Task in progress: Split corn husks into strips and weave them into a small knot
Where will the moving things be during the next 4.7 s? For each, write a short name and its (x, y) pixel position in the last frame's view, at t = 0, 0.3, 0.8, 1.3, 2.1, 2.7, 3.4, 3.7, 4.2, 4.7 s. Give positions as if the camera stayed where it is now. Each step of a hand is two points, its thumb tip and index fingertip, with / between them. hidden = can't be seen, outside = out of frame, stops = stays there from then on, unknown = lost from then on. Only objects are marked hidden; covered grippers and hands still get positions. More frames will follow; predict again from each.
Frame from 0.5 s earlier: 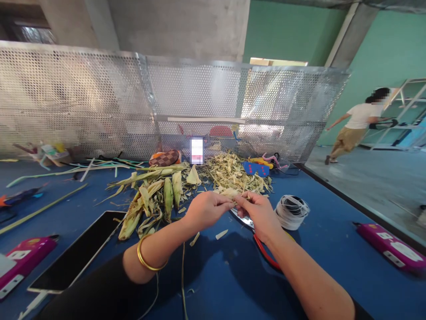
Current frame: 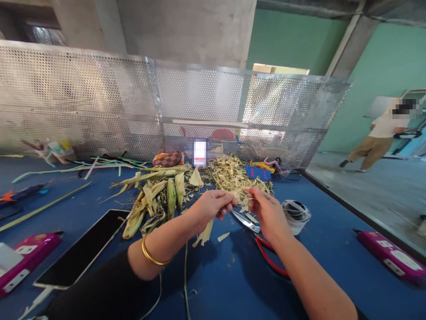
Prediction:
bunch of pale corn husk strips: (209, 225) (214, 219) (206, 217) (209, 223) (209, 227) (217, 248) (215, 229) (214, 229) (208, 221) (208, 218)
scissors with red and yellow handles: (262, 240) (262, 240) (262, 240) (262, 240) (262, 240) (262, 240) (262, 240) (262, 240) (262, 240) (277, 274)
white-wrapped wire spool: (296, 216) (296, 216) (296, 216) (292, 212) (296, 215) (265, 212) (262, 211) (281, 213) (286, 215) (286, 215)
left hand: (236, 196)/(235, 206) (238, 206)/(236, 219) (222, 188)/(225, 192) (229, 193)/(232, 199) (232, 194)/(234, 202) (244, 220)/(244, 226) (228, 206)/(232, 209) (228, 206)/(232, 208) (223, 199)/(227, 202) (223, 197)/(226, 200)
right hand: (254, 187)/(248, 190) (236, 198)/(237, 205) (276, 250)/(275, 246) (280, 224)/(271, 223) (267, 216)/(266, 220) (237, 250)/(233, 254) (255, 203)/(270, 200) (275, 212)/(272, 199) (263, 232)/(261, 221) (285, 288)/(271, 257)

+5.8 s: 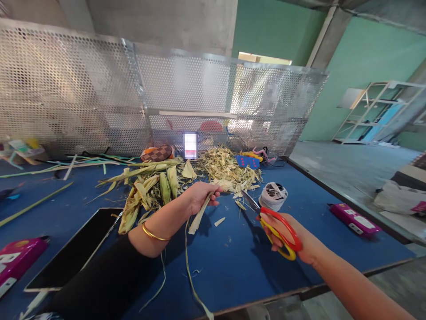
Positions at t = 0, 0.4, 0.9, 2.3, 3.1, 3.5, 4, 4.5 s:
bunch of pale corn husk strips: (202, 209) (198, 210) (203, 220) (206, 221) (208, 212) (219, 218) (208, 209) (225, 217)
scissors with red and yellow handles: (270, 223) (263, 227) (267, 222) stops
left hand: (219, 188)/(222, 191) (223, 188)/(224, 195) (229, 198)/(227, 209) (222, 198)/(225, 203) (226, 200)/(226, 210) (225, 219)/(224, 230) (219, 193)/(222, 202) (227, 214)/(228, 226)
right hand: (259, 216)/(261, 224) (266, 232)/(263, 223) (223, 191)/(217, 197) (225, 199)/(226, 204) (232, 196)/(233, 200) (228, 202)/(233, 208) (225, 197)/(227, 207) (227, 199)/(231, 209)

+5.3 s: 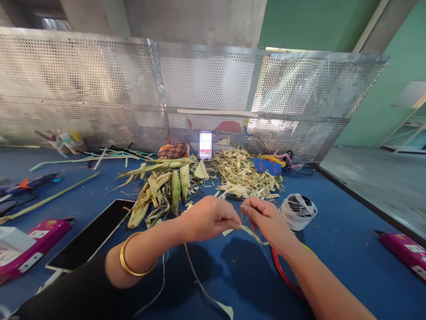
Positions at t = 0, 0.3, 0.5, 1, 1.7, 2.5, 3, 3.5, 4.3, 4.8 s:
bunch of pale corn husk strips: (234, 228) (212, 211) (221, 208) (212, 214) (214, 213) (212, 221) (216, 229) (218, 233) (216, 239) (223, 241)
left hand: (238, 224)/(237, 231) (227, 196)/(227, 206) (226, 208)/(226, 216) (228, 199)/(229, 208) (229, 202)/(229, 213) (231, 201)/(234, 204) (232, 208)/(235, 209) (232, 209)/(236, 209) (232, 212)/(232, 208) (233, 212)/(237, 211)
right hand: (239, 207)/(243, 217) (236, 207)/(237, 219) (237, 215)/(239, 225) (237, 208)/(239, 219) (237, 206)/(238, 217) (237, 207)/(239, 217) (243, 205)/(239, 207) (239, 210)/(237, 210) (236, 207)/(242, 217) (234, 210)/(239, 217)

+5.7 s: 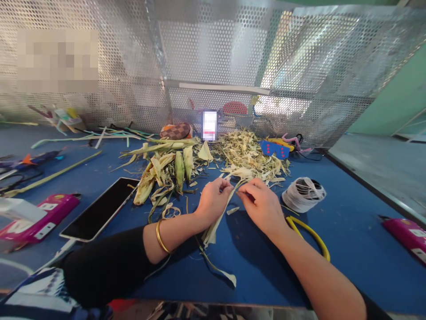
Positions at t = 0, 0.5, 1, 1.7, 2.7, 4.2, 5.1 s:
bunch of pale corn husk strips: (219, 215) (226, 217) (226, 223) (230, 240) (224, 238) (226, 232) (227, 228)
left hand: (231, 188)/(231, 192) (233, 186)/(233, 190) (235, 187)/(233, 191) (244, 206)/(238, 211) (240, 208)/(236, 212) (239, 196)/(237, 201) (237, 199)/(235, 197)

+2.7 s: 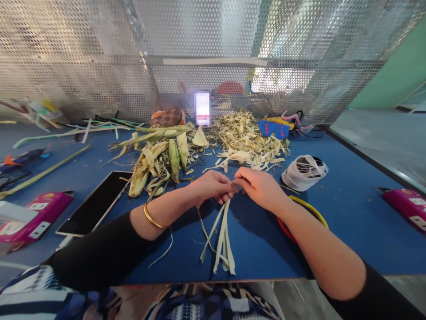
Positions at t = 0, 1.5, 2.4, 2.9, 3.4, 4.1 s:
bunch of pale corn husk strips: (224, 222) (225, 217) (226, 212) (230, 212) (225, 209) (218, 207)
left hand: (239, 192)/(235, 196) (237, 180)/(236, 185) (235, 183)/(233, 181) (239, 183)/(236, 181) (234, 180)/(235, 180) (231, 177)/(234, 179)

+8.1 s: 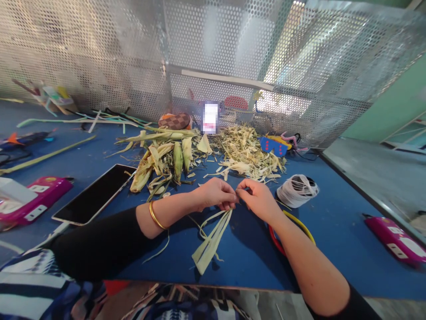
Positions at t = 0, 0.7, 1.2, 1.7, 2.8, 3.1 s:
bunch of pale corn husk strips: (218, 228) (220, 222) (220, 219) (220, 216) (211, 210) (209, 209)
left hand: (238, 200)/(237, 204) (238, 188)/(234, 192) (236, 191)/(234, 189) (240, 188)/(236, 186) (233, 184)/(234, 187) (232, 184)/(234, 187)
right hand: (237, 192)/(238, 195) (236, 190)/(239, 196) (236, 192)/(239, 199) (239, 185)/(239, 182) (237, 185)/(237, 180) (235, 188)/(234, 188)

